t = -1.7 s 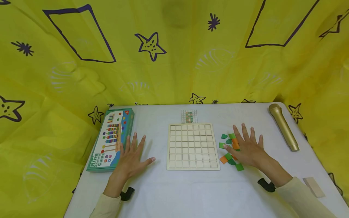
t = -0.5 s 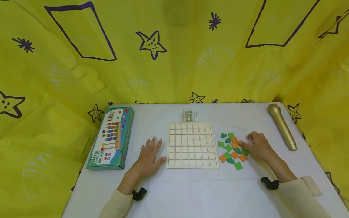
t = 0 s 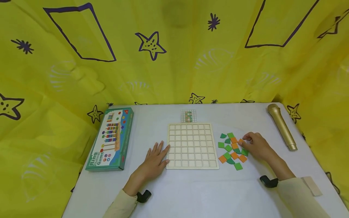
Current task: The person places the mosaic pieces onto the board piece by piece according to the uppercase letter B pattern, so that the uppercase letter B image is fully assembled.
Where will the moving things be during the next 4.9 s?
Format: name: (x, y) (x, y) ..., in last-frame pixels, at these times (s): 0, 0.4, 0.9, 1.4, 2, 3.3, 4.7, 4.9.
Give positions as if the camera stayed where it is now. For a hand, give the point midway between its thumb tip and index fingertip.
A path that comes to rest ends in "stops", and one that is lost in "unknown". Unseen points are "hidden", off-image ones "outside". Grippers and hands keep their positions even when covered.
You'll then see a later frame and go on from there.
orange square tile: (240, 142) (241, 140) (241, 138) (237, 134) (210, 127) (184, 132) stops
right hand: (244, 142) (244, 141) (244, 139) (240, 134) (214, 127) (185, 134) (232, 134) (232, 131)

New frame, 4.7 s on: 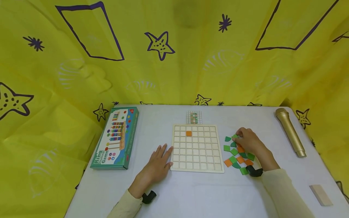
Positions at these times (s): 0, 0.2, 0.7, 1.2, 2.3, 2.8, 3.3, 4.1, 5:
green square tile: (235, 137) (235, 134) (232, 132) (230, 131) (197, 133) stops
dark green quarter-circle tile: (228, 139) (228, 139) (228, 139) (228, 139) (228, 139) (228, 139) (228, 139) (227, 137) (225, 131)
right hand: (238, 138) (238, 135) (235, 132) (232, 130) (198, 133) (197, 135) (209, 135) (229, 139) (226, 131)

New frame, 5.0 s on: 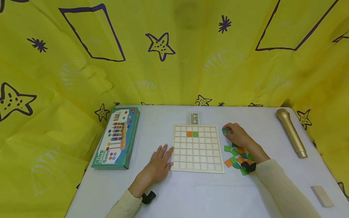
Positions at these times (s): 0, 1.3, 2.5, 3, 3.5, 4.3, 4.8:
dark green quarter-circle tile: (225, 131) (208, 133) (201, 134) stops
green square tile: (227, 148) (227, 148) (227, 148) (227, 148) (228, 149) (225, 137) (221, 135)
right hand: (227, 131) (210, 133) (203, 136) (229, 134) (232, 149) (227, 138) (222, 135)

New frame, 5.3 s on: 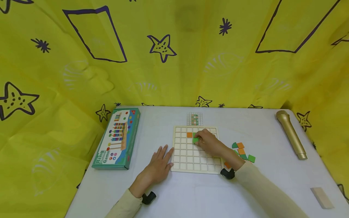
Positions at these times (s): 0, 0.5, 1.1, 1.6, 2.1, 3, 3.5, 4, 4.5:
right hand: (198, 141) (192, 142) (192, 142) (192, 143) (205, 139) (246, 145) (243, 143) stops

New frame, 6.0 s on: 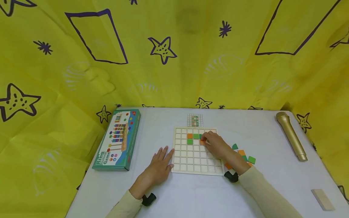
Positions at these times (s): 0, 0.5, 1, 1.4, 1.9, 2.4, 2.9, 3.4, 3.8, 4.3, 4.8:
orange square tile: (242, 153) (242, 153) (242, 153) (241, 149) (241, 147) (238, 142) (237, 142) (222, 138) (197, 145) (190, 148) (189, 148)
right hand: (205, 143) (213, 142) (243, 148) (244, 149) (243, 149) (240, 144) (240, 142) (224, 138) (200, 146) (192, 150) (192, 150)

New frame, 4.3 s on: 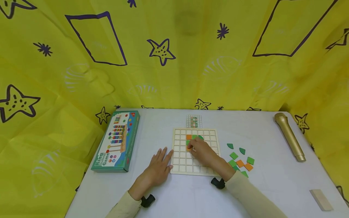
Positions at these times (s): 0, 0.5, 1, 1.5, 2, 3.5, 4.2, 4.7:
green square tile: (234, 156) (234, 156) (234, 156) (233, 155) (228, 152) (197, 149) stops
right hand: (191, 151) (191, 151) (212, 149) (237, 156) (230, 154) (200, 151) (203, 148) (230, 145)

